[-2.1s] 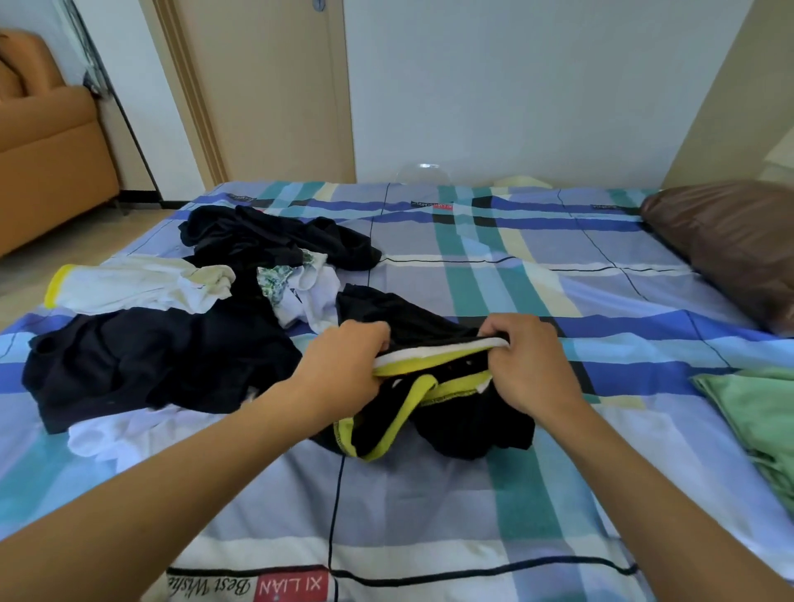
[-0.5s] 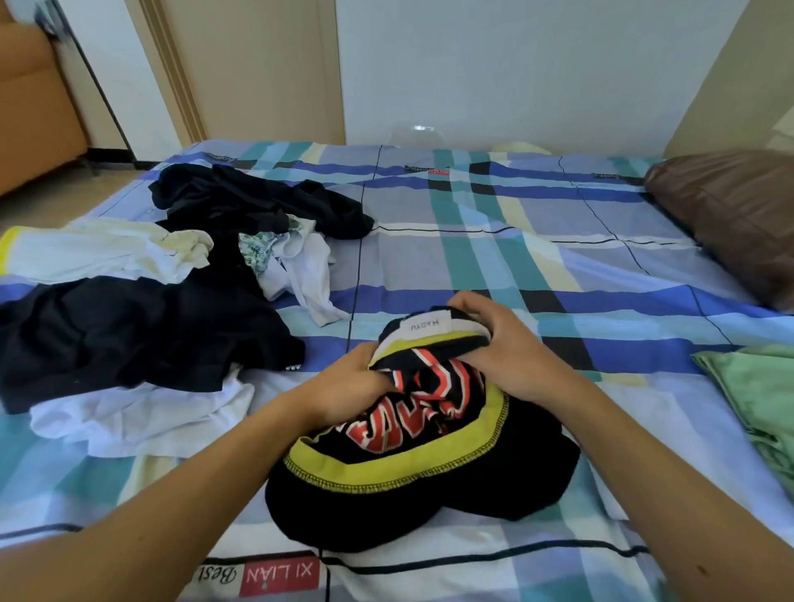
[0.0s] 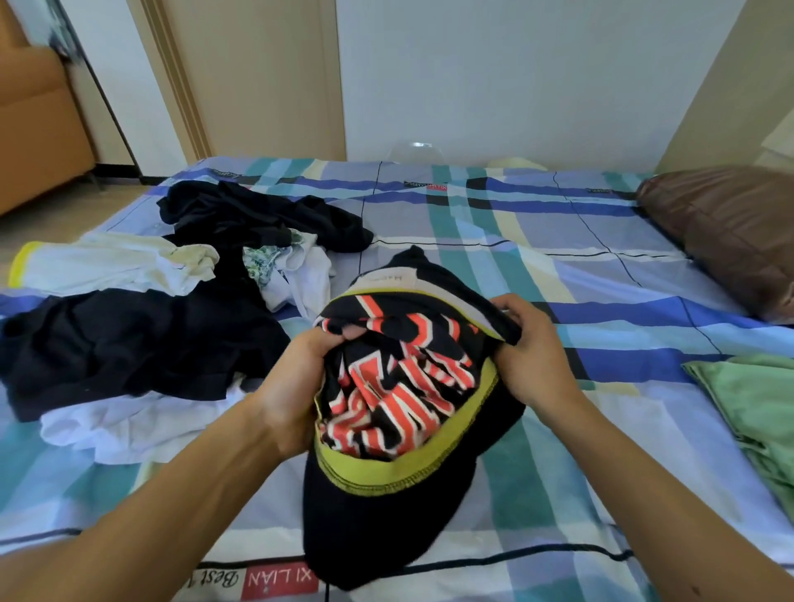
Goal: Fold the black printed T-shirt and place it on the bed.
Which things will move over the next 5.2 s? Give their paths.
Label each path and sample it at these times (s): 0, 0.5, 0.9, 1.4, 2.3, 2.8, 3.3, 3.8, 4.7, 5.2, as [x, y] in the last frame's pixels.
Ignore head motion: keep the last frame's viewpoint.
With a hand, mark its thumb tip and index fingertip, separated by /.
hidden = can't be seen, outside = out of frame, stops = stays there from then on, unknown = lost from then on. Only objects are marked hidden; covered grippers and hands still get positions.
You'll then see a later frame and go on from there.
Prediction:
black printed T-shirt with yellow trim: [403, 416] [412, 423] [407, 433] [439, 446] [401, 464] [427, 444] [405, 466] [426, 380] [423, 162] [446, 13]
left hand: [385, 338]/[403, 342] [378, 476]/[402, 433] [311, 414]/[364, 423] [399, 382]/[384, 398] [367, 375]/[371, 379] [373, 398]/[353, 376] [351, 367]/[352, 396] [326, 327]/[351, 302] outside outside
right hand: [493, 344]/[476, 321] [477, 309]/[458, 297] [490, 428]/[443, 432] [456, 397]/[468, 390] [428, 433]/[417, 436] [495, 405]/[475, 373] [453, 509]/[475, 458] [534, 290]/[570, 296] outside outside

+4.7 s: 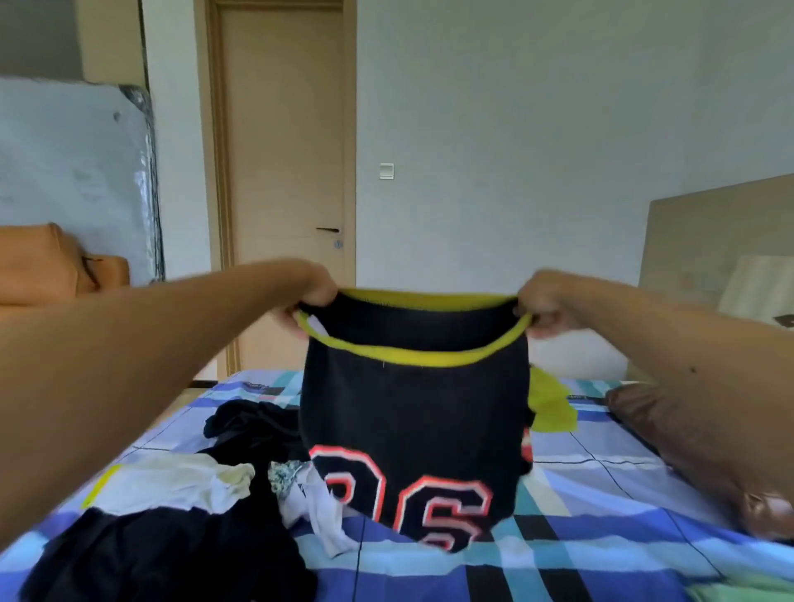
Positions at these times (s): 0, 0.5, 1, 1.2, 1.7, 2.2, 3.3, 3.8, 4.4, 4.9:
black printed T-shirt with yellow trim: [419, 422] [427, 357] [423, 267] [427, 390] [449, 398] [452, 443] [418, 474] [417, 475] [428, 349] [420, 216]
left hand: [323, 305]/[319, 325] [333, 233]/[331, 243] [273, 60]/[275, 75] [285, 256]/[283, 269] [356, 255]/[343, 252] [395, 256]/[405, 255] [375, 242]/[378, 241] [301, 296]/[318, 305] [296, 134]/[291, 156] outside
right hand: [524, 310]/[521, 312] [479, 256]/[504, 262] [542, 70]/[539, 71] [508, 255]/[530, 262] [530, 174]/[520, 181] [480, 225]/[478, 224] [485, 345]/[483, 329] [501, 297]/[509, 296] [537, 119]/[578, 129] outside

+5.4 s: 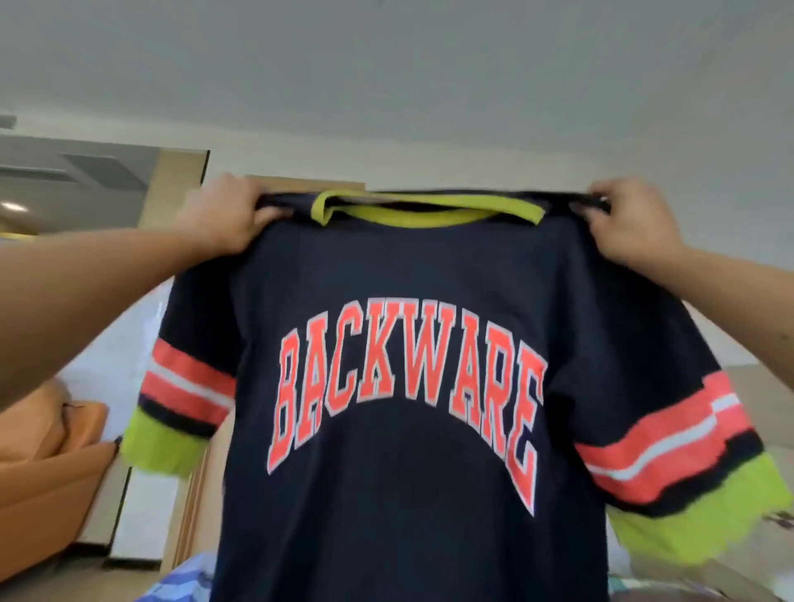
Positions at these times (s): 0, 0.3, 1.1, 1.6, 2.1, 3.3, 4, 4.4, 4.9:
black printed T-shirt with yellow trim: [409, 441] [407, 497] outside outside outside outside outside outside outside
left hand: [288, 207]/[264, 214] [304, 280]/[268, 304] outside outside outside outside outside outside outside
right hand: [571, 206]/[578, 219] [557, 293]/[562, 313] outside outside outside outside outside outside outside

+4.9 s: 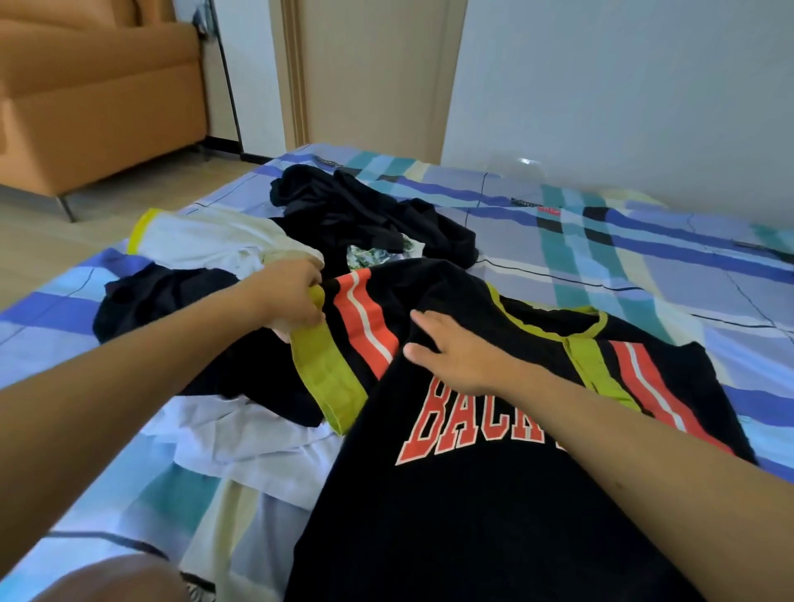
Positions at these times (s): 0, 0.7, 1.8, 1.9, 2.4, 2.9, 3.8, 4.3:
black printed T-shirt with yellow trim: [521, 478] [511, 477] [523, 491] [523, 489] [547, 410] outside outside [560, 551]
left hand: [322, 314]/[311, 296] [508, 166]/[507, 184] [510, 337]/[485, 284] [505, 342]/[473, 285] [533, 213]/[519, 196] [484, 388]/[495, 380] [470, 399]/[450, 389] [460, 342]/[428, 354]
right hand: [406, 346]/[414, 309] [467, 188]/[442, 196] [646, 373]/[656, 303] [639, 382]/[649, 314] [712, 249]/[722, 249] outside [761, 502]/[767, 477] [765, 455]/[743, 445]

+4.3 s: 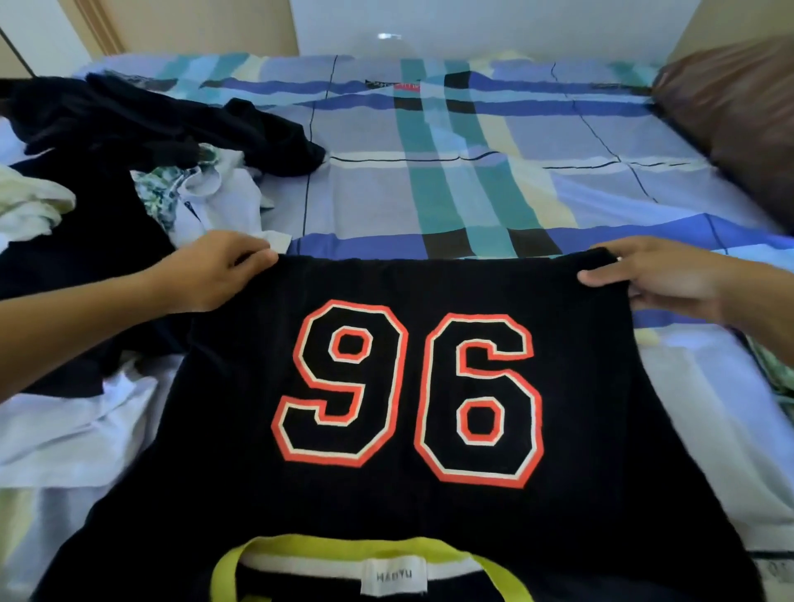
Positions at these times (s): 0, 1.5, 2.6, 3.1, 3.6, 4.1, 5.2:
black printed T-shirt with yellow trim: [409, 428] [399, 376] [395, 376] [398, 383] [398, 401] [418, 399] [426, 479]
left hand: [276, 255]/[245, 278] [181, 438]/[196, 432] [234, 417]/[282, 346] [268, 326]/[294, 308] [265, 526]/[282, 477] [284, 256]/[288, 230] outside
right hand: [580, 283]/[566, 280] [681, 397]/[712, 410] [532, 399]/[507, 321] [550, 326]/[516, 311] [585, 477]/[581, 423] [534, 255]/[542, 212] [785, 526]/[744, 502]

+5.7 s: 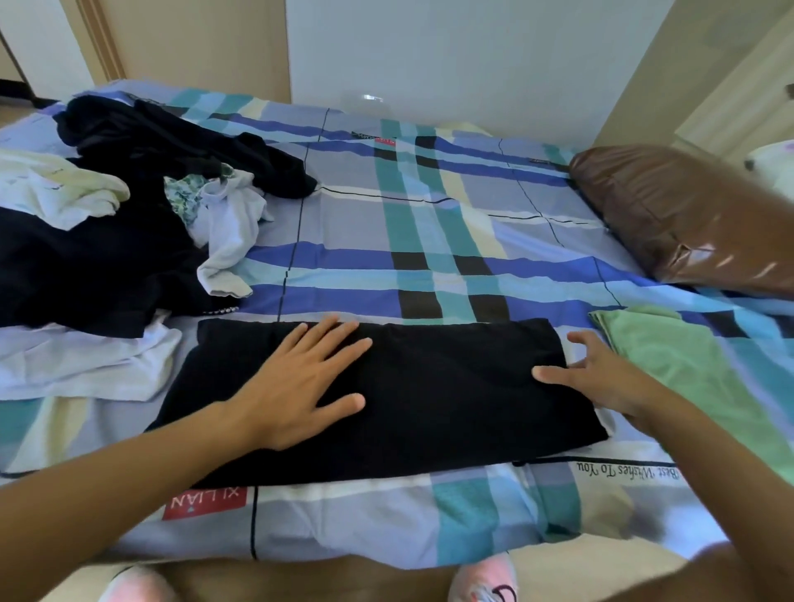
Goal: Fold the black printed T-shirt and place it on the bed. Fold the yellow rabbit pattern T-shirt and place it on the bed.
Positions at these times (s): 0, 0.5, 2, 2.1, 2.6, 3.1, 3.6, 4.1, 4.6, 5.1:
black printed T-shirt with yellow trim: [397, 400] [369, 395] [286, 396] [283, 397] [297, 384] [540, 358] [707, 389] [689, 386] [689, 376] [689, 376]
left hand: [362, 396]/[369, 340] [350, 312]/[365, 333] [250, 313]/[243, 326] [244, 314]/[233, 326] [270, 364]/[270, 360] [493, 348]/[490, 321] [684, 374]/[633, 336] [705, 425]/[676, 348] [649, 330]/[644, 293] [420, 265]/[421, 267]
right hand: [524, 373]/[559, 339] [505, 340]/[494, 322] [362, 354]/[374, 332] [357, 364]/[377, 340] [354, 393]/[372, 351] [610, 359]/[619, 307] [783, 411]/[779, 392] [706, 389]/[719, 363] [700, 317]/[709, 301] [468, 233]/[473, 210]

